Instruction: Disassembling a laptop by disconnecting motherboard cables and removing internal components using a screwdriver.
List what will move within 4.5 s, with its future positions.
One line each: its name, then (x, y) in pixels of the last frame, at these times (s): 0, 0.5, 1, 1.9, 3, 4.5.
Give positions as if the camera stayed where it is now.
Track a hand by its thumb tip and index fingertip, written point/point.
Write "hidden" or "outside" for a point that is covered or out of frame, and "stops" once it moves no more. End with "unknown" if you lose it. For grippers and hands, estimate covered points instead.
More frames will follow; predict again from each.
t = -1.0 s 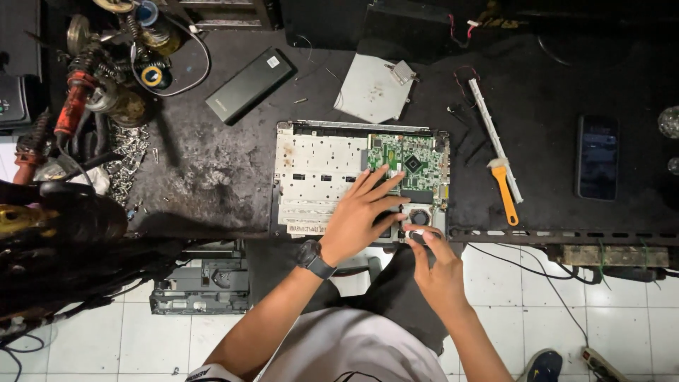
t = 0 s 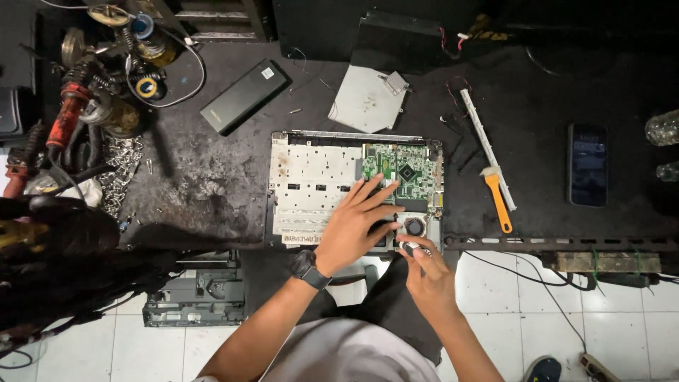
small silver screwdriver: (416, 249) (417, 252) (462, 159) (431, 70) (442, 136) (447, 144)
small square metal heat sink plate: (396, 83) (396, 83) (396, 83) (406, 94) (410, 170) (409, 170)
left hand: (398, 226)/(405, 210) (399, 225)/(405, 209) (404, 227)/(405, 210) (404, 225)/(405, 210) (399, 199)/(401, 176) (406, 204)/(401, 171)
right hand: (408, 253)/(411, 249) (410, 253)/(413, 250) (457, 156)/(472, 128) (400, 96)/(410, 89) (408, 160)/(413, 155) (418, 174)/(419, 159)

